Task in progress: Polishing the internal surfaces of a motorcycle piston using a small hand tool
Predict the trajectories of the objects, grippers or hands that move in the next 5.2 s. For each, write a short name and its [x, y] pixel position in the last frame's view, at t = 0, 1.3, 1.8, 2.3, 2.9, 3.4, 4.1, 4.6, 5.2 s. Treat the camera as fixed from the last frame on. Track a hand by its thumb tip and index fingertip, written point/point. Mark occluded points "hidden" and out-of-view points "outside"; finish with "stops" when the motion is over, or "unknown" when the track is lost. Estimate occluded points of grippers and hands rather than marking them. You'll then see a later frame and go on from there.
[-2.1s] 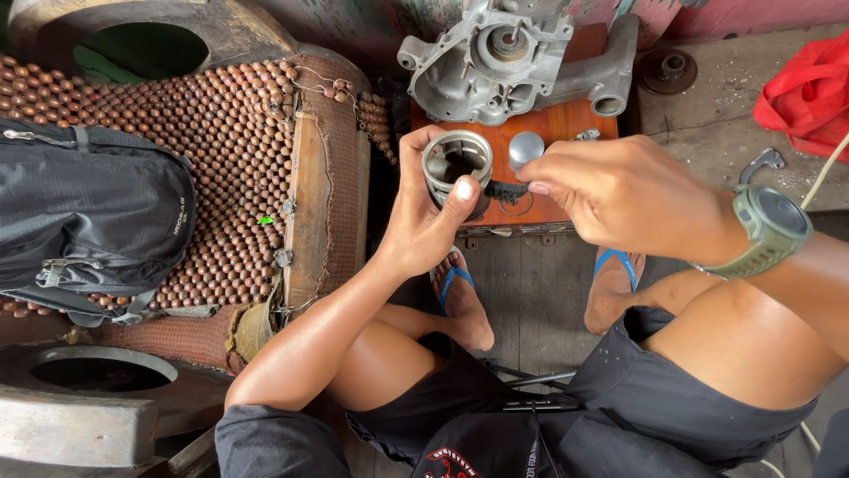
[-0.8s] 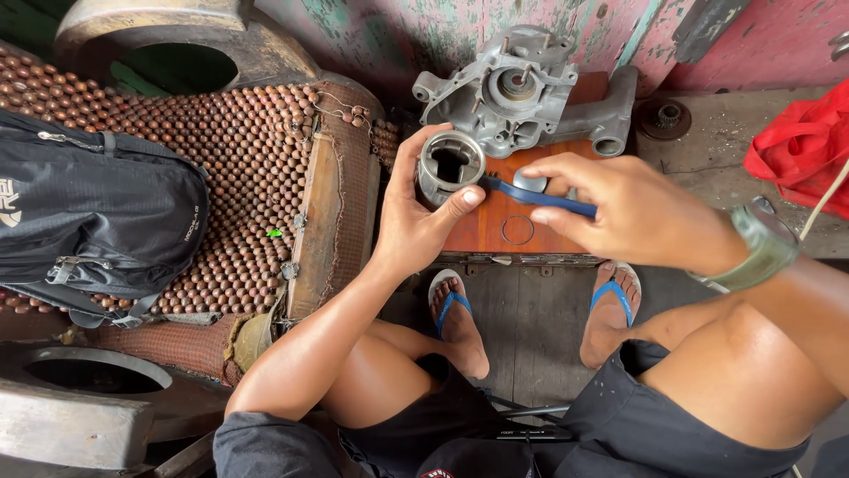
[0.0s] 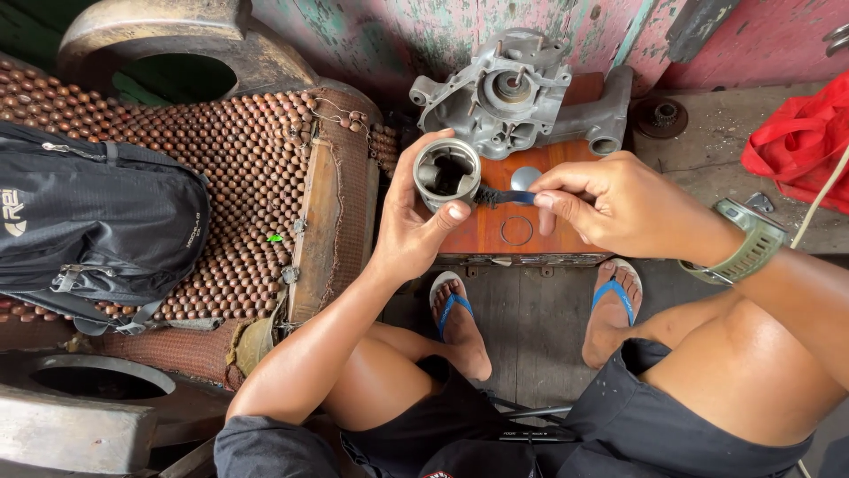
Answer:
silver metal piston: [447, 175] [446, 177] [447, 176] [440, 176] [444, 179] [438, 174] [452, 176] [454, 182] [466, 200]
small blue-handled brush: [527, 198] [520, 194] [534, 183] [525, 188] [523, 186] [515, 207] [522, 195] [527, 175] [536, 186]
left hand: [462, 206]/[447, 138] [461, 184]/[448, 145] [461, 202]/[449, 139] [443, 185]/[443, 138] [444, 179]/[452, 151] [440, 181]/[437, 140] [479, 201]/[447, 143] [480, 214]/[450, 145] [489, 240]/[462, 166]
right hand: [539, 201]/[531, 217] [538, 202]/[536, 187] [556, 191]/[546, 185] [540, 198]/[536, 187] [550, 181]/[542, 179] [531, 218]/[528, 203] [535, 202]/[534, 182] [542, 176]/[537, 162] [544, 187]/[551, 210]

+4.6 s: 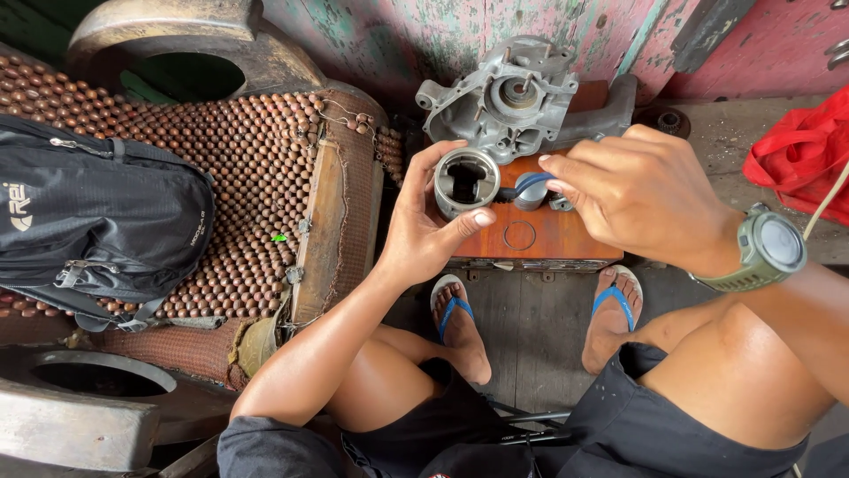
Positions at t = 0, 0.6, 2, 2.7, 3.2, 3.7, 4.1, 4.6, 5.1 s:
silver metal piston: [466, 183] [478, 202] [463, 186] [463, 186] [470, 191] stops
small blue-handled brush: [537, 178] [545, 190] [539, 177] [563, 156] [535, 185] [534, 181] [520, 214] [532, 197] [517, 218]
left hand: [491, 216]/[461, 147] [500, 242]/[474, 168] [473, 200]/[465, 153] [456, 198]/[461, 148] [453, 191]/[475, 156] [453, 194]/[474, 158] [452, 191]/[474, 158] [454, 194]/[476, 161] [446, 183]/[474, 165]
right hand: [552, 179]/[548, 165] [554, 190]/[559, 214] [543, 181]/[554, 171] [575, 160]/[553, 137] [549, 187]/[531, 174] [547, 176]/[535, 171] [537, 201]/[517, 201] [550, 183]/[528, 180] [529, 209]/[515, 203]

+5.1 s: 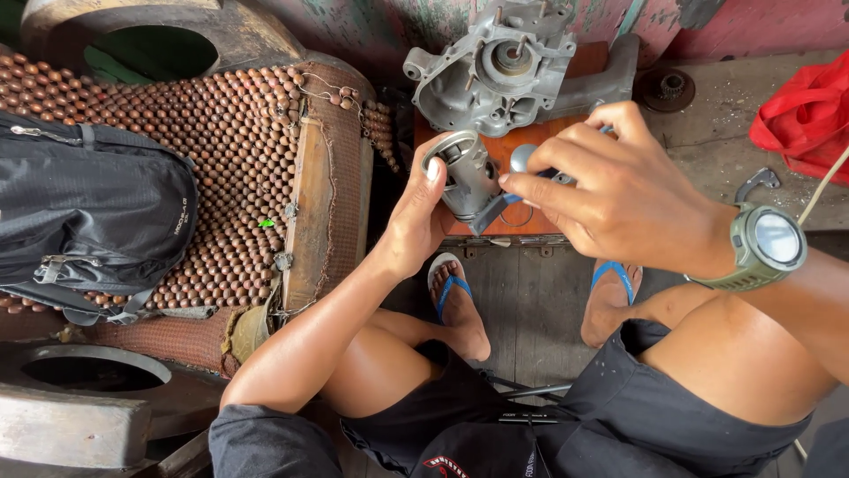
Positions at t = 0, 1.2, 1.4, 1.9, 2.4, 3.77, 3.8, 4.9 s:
small blue-handled brush: [513, 198] [548, 167] [545, 180] [553, 159] [549, 174] [556, 160] stops
left hand: [435, 162]/[466, 140] [449, 164]/[468, 146] [449, 164]/[466, 149] [454, 167]/[482, 148] [455, 169]/[480, 150] [459, 173]/[480, 157] stops
right hand: [526, 187]/[511, 182] [551, 165]/[523, 167] [538, 185]/[516, 181] [551, 159]/[527, 159] [541, 181]/[517, 174] [552, 165]/[519, 155] [557, 160]/[525, 148] [551, 165]/[524, 150]

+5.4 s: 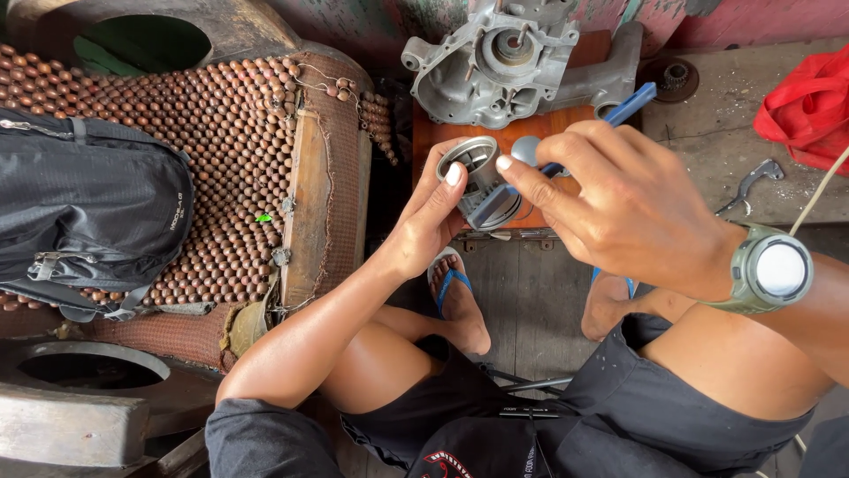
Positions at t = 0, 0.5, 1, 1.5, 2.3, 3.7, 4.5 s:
small blue-handled brush: [550, 169] [558, 155] [561, 154] [552, 168] [555, 160] [561, 152] [565, 149]
right hand: [541, 175]/[507, 164] [548, 166]/[519, 148] [550, 163]/[516, 146] [547, 175]/[509, 165] [546, 173]/[507, 153] [551, 164]/[521, 139] [554, 157]/[520, 133]

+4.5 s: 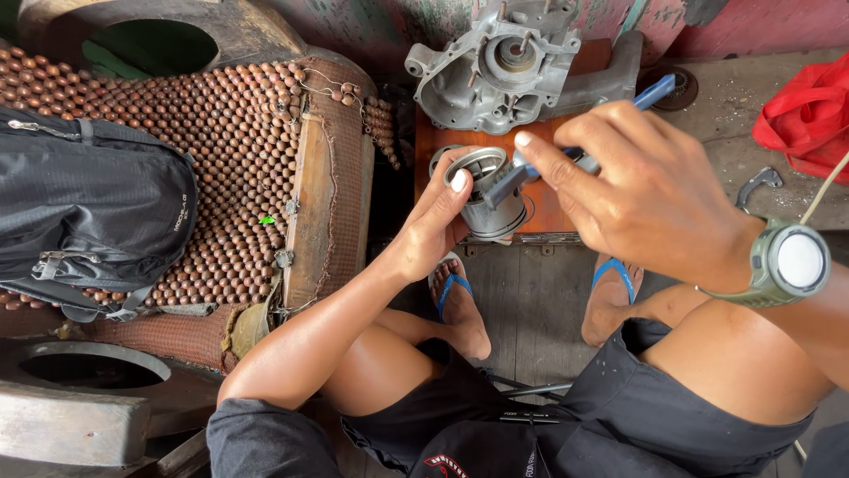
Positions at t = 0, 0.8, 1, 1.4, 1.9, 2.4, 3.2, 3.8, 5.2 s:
small blue-handled brush: [568, 154] [559, 171] [572, 153] [568, 162] [566, 171] [572, 161] [564, 175] [573, 163] [563, 176]
right hand: [557, 162]/[524, 138] [545, 187]/[513, 159] [555, 166]/[523, 136] [552, 180]/[522, 149] [545, 192]/[519, 157] [555, 179]/[523, 144] [548, 197]/[515, 163] [553, 182]/[521, 147] [550, 197]/[516, 162]

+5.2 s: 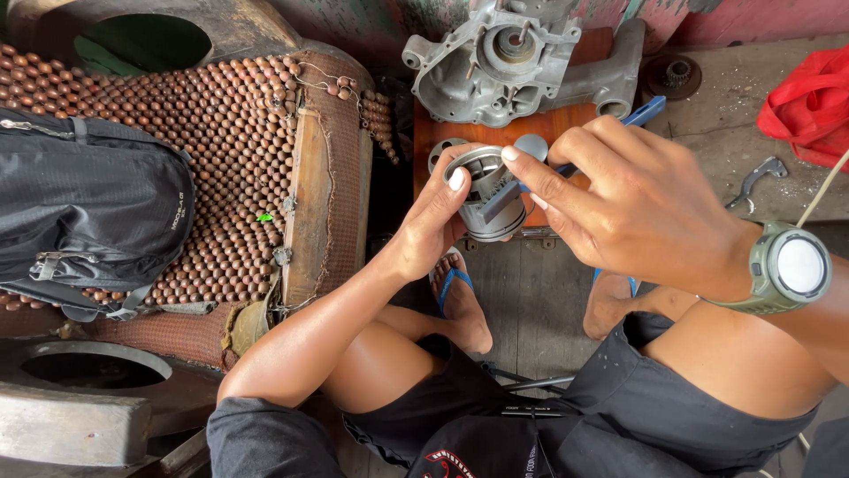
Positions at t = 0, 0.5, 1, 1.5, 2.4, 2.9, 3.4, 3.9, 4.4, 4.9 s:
small blue-handled brush: [562, 170] [573, 144] [568, 161] [573, 145] [557, 164] [540, 181] [552, 162] [537, 181] [545, 166] [534, 172]
right hand: [549, 192]/[513, 155] [558, 159]/[525, 124] [548, 181]/[514, 144] [559, 162]/[525, 122] [546, 171]/[545, 135] [546, 176]/[549, 169] [556, 156]/[560, 152] [545, 172]/[548, 169] [553, 157]/[553, 155] [541, 164]/[545, 160]

